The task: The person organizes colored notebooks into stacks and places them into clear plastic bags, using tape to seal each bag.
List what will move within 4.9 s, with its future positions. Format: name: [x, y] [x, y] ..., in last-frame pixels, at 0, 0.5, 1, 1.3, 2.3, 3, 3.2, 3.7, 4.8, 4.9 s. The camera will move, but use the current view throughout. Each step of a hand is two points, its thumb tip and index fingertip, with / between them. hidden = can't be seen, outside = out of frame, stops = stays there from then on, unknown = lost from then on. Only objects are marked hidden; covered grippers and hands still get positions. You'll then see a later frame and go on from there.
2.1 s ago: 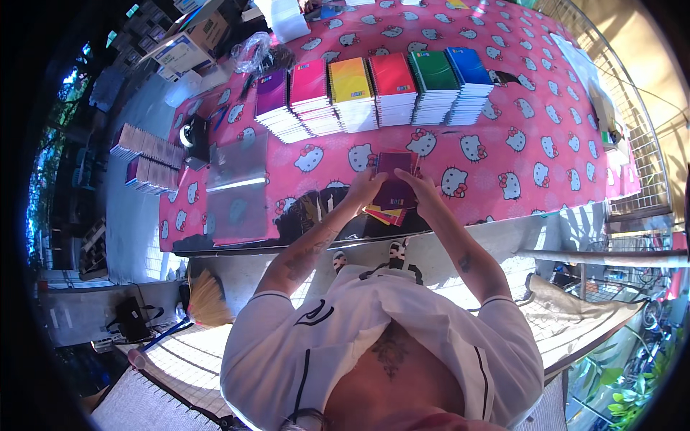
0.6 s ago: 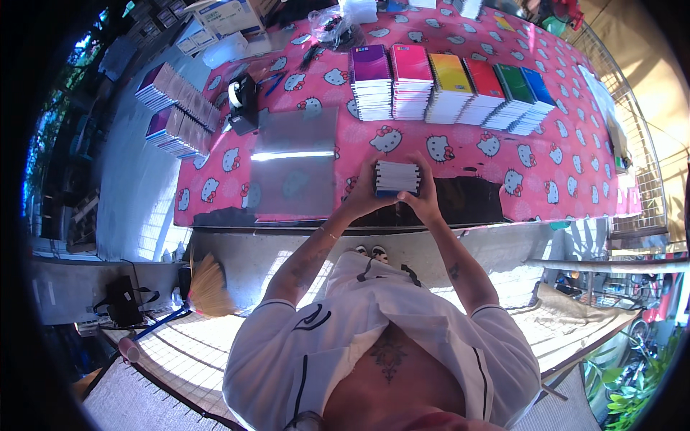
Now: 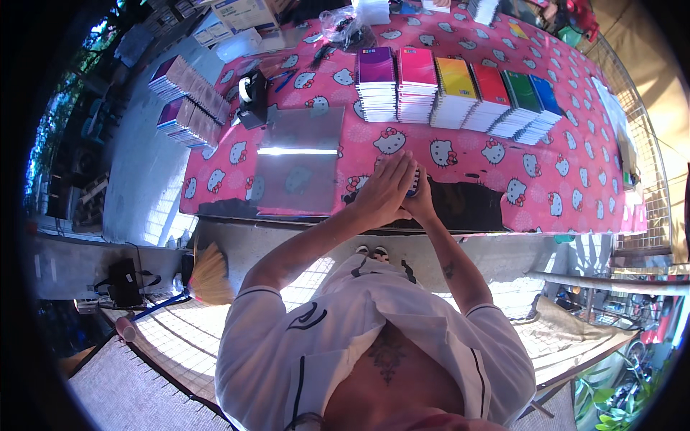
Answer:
stack of small spiral notebooks: [410, 181] [335, 170] [304, 149] [306, 150] [293, 144] [300, 145] [298, 146] [299, 145] stops
clear plastic sheet: [299, 161] [299, 161] [299, 161] [299, 161] [294, 157] [309, 145] [306, 146] [302, 142] [299, 151] [300, 152]
left hand: [414, 209]/[408, 153] [323, 157]/[317, 160] [296, 136]/[285, 147] [286, 134]/[286, 149] [276, 144]/[277, 143] [313, 119]/[312, 116] [311, 119]/[309, 114] [298, 131]/[299, 126] [259, 150]/[254, 142] [248, 127]/[246, 123]
right hand: [388, 194]/[407, 164] [357, 172]/[357, 162] [316, 144]/[328, 152] [329, 139]/[337, 151] [280, 182]/[279, 160] [284, 179]/[285, 156] [282, 180]/[283, 157] [283, 177]/[282, 153] [313, 168]/[306, 149] [315, 170]/[308, 151]

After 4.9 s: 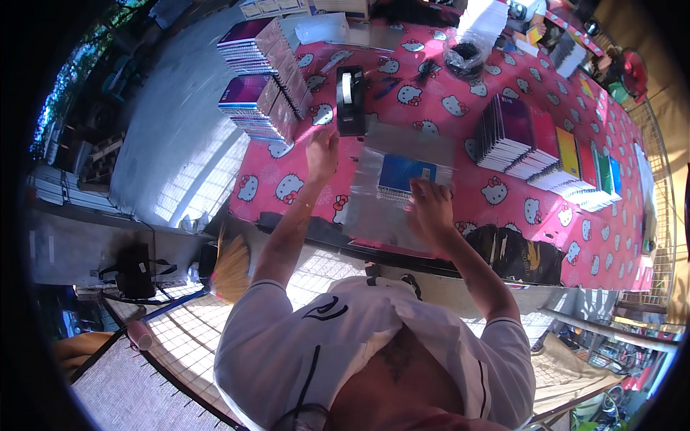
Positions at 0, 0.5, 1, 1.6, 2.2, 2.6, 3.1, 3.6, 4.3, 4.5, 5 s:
clear plastic sheet: [402, 179] [402, 179] [404, 176] [413, 177] [416, 180] [413, 183] [418, 178] [412, 183] [409, 186] [411, 187] [409, 182]
left hand: [340, 134]/[333, 127] [344, 129]/[346, 130] [402, 173]/[390, 176] [404, 189]/[406, 173] [341, 110]/[341, 110] [345, 132]/[347, 128] [392, 156]/[401, 153] [428, 161]/[422, 121] [399, 195]/[408, 168] [410, 187]/[422, 165] [408, 173]/[408, 162]
right hand: [417, 203]/[414, 182] [411, 206]/[413, 182] [409, 201]/[410, 183] [426, 136]/[418, 141] [430, 178]/[431, 168] [403, 181]/[407, 163] [452, 163]/[450, 155] [419, 173]/[427, 142] [416, 194]/[419, 169] [416, 188]/[418, 164] [415, 177]/[417, 168]

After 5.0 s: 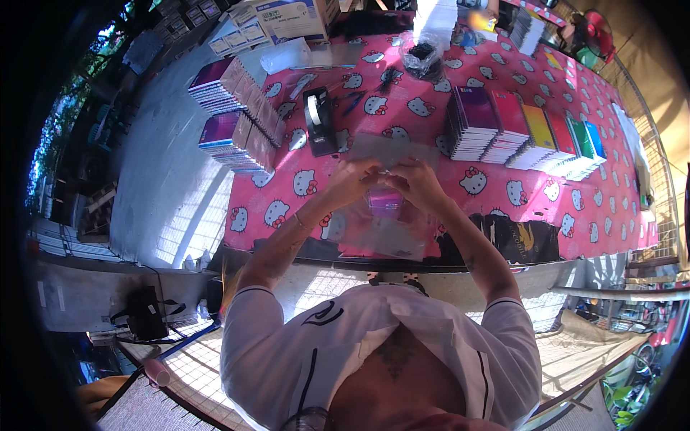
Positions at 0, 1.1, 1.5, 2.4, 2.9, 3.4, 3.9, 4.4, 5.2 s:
left hand: [382, 181]/[381, 170] [308, 146]/[308, 147] [383, 159]/[381, 155] [376, 206]/[358, 179] [317, 133]/[314, 135] [313, 145]/[312, 143] [360, 178]/[368, 174] [399, 176]/[397, 138] [382, 202]/[381, 158]
right hand: [390, 183]/[390, 174] [394, 174]/[401, 160] [395, 174]/[404, 158] [397, 199]/[401, 176] [384, 201]/[384, 183] [378, 198]/[381, 181] [426, 171]/[426, 161] [392, 192]/[397, 159] [395, 199]/[394, 167]

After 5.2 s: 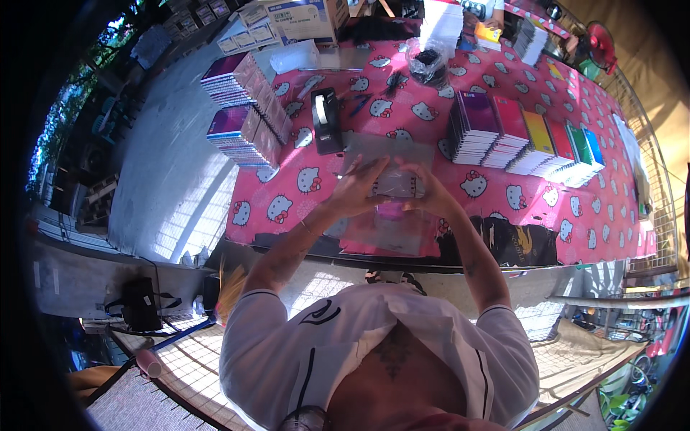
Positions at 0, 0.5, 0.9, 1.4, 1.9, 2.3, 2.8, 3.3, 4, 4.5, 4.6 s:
stack of small spiral notebooks: [394, 191] [395, 198] [394, 194] [391, 192] [395, 193] [388, 188] [225, 114] [243, 111] stops
clear plastic sheet: [394, 190] [395, 196] [394, 192] [390, 191] [395, 192] [388, 188] [225, 114] [243, 111] stops
blue spiral notebook: [594, 147] [594, 147] [594, 147] [594, 147] [594, 147] [594, 147] [594, 147] [594, 147] [552, 224] [561, 222] [561, 222]
green spiral notebook: [580, 144] [580, 144] [580, 144] [580, 144] [580, 144] [580, 144] [580, 144] [580, 144] [606, 202] [613, 236] [613, 236]
red spiral notebook: [560, 139] [560, 139] [560, 139] [560, 139] [560, 139] [560, 139] [560, 139] [560, 139] [560, 139] [564, 158] [560, 192]
yellow spiral notebook: [538, 133] [538, 133] [538, 133] [538, 133] [538, 133] [538, 133] [538, 133] [538, 133] [538, 133] [554, 135] [571, 150]
left hand: [386, 200]/[387, 156] [396, 183]/[395, 170] [339, 136]/[324, 128] [318, 145]/[321, 145] [395, 171]/[391, 168] [384, 213]/[376, 181] [214, 115]/[210, 135] [304, 97]/[292, 94] [584, 178]/[582, 171] [525, 153]/[534, 141] [532, 160]/[545, 150]
right hand: [399, 197]/[400, 166] [406, 179]/[413, 160] [401, 179]/[402, 165] [399, 179]/[399, 165] [403, 179]/[407, 158] [423, 171]/[402, 164] [393, 177]/[389, 170] [534, 187]/[544, 173] [540, 236]/[542, 222] [562, 175]/[566, 164] [561, 202]/[563, 194]

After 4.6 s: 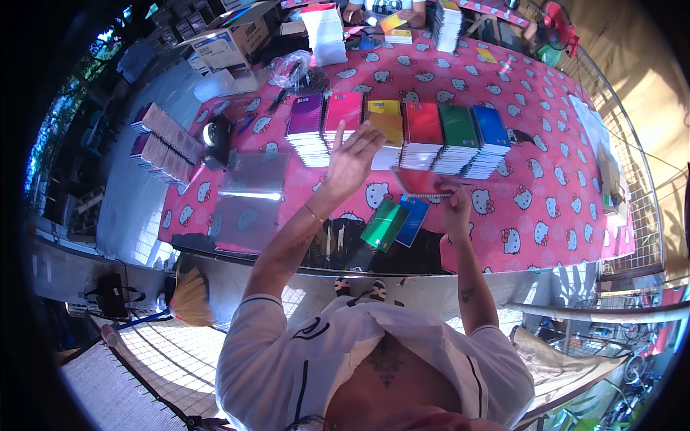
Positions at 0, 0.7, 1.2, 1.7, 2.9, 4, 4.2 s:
red spiral notebook: [420, 183] [405, 238] hidden hidden hidden hidden hidden
yellow spiral notebook: [383, 128] [380, 226] [380, 226] [380, 226] [380, 226] hidden hidden
pink spiral notebook: [344, 110] [396, 156] [395, 222] [397, 220] hidden hidden hidden
green spiral notebook: [458, 125] [458, 125] [458, 125] [453, 197] [385, 241] hidden hidden
red spiral notebook: [423, 123] [423, 123] [423, 123] [423, 124] [391, 216] hidden hidden
purple spiral notebook: [306, 114] [306, 114] [306, 114] [306, 114] [295, 118] [324, 220] [339, 217]
blue spiral notebook: [491, 125] [491, 125] [491, 125] [491, 125] [452, 185] [349, 203] [335, 202]
left hand: [368, 151]/[382, 137] [378, 186]/[390, 170] [382, 253]/[390, 234] [407, 129]/[420, 118] [288, 123]/[270, 128] [325, 207]/[330, 205] [328, 211]/[321, 189]
right hand: [437, 196]/[438, 185] [404, 150]/[403, 145] [429, 183]/[452, 160] [458, 201]/[461, 194] [444, 188]/[458, 171] [351, 202]/[361, 191] [368, 206]/[371, 203]

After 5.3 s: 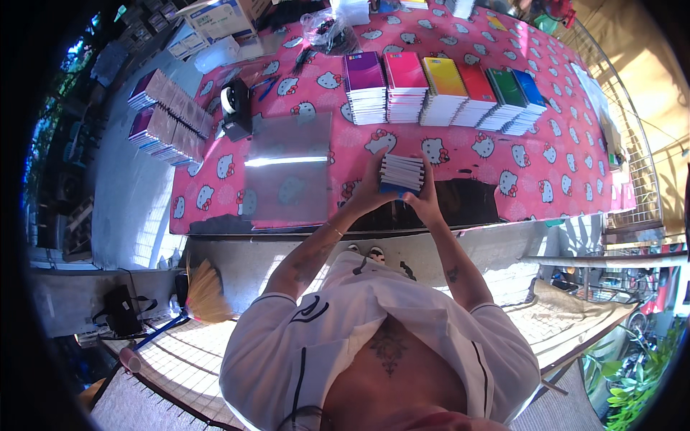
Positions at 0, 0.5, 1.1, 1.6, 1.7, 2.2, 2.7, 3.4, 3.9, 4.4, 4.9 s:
blue spiral notebook: [400, 180] [399, 186] [413, 187] [323, 175] [297, 168] [303, 155] stops
clear plastic sheet: [288, 169] [288, 169] [288, 169] [288, 169] [288, 169] [288, 169] [288, 169] [290, 185] [289, 182] [283, 164] [289, 148]
left hand: [401, 197]/[384, 148] [400, 199]/[387, 160] [412, 210]/[414, 157] [311, 163]/[309, 169] [286, 158]/[284, 168] [297, 146]/[285, 160] [276, 148]/[280, 159] [286, 203]/[285, 200] [286, 205]/[284, 201] [270, 155]/[271, 151] [297, 123]/[298, 121]
right hand: [409, 197]/[421, 152] [391, 195]/[410, 162] [390, 194]/[408, 165] [342, 175]/[341, 176] [314, 166]/[316, 170] [322, 151]/[329, 157] [331, 149]/[334, 156] [326, 197]/[327, 194] [323, 193]/[322, 189] [321, 163]/[322, 145] [294, 186]/[290, 162]

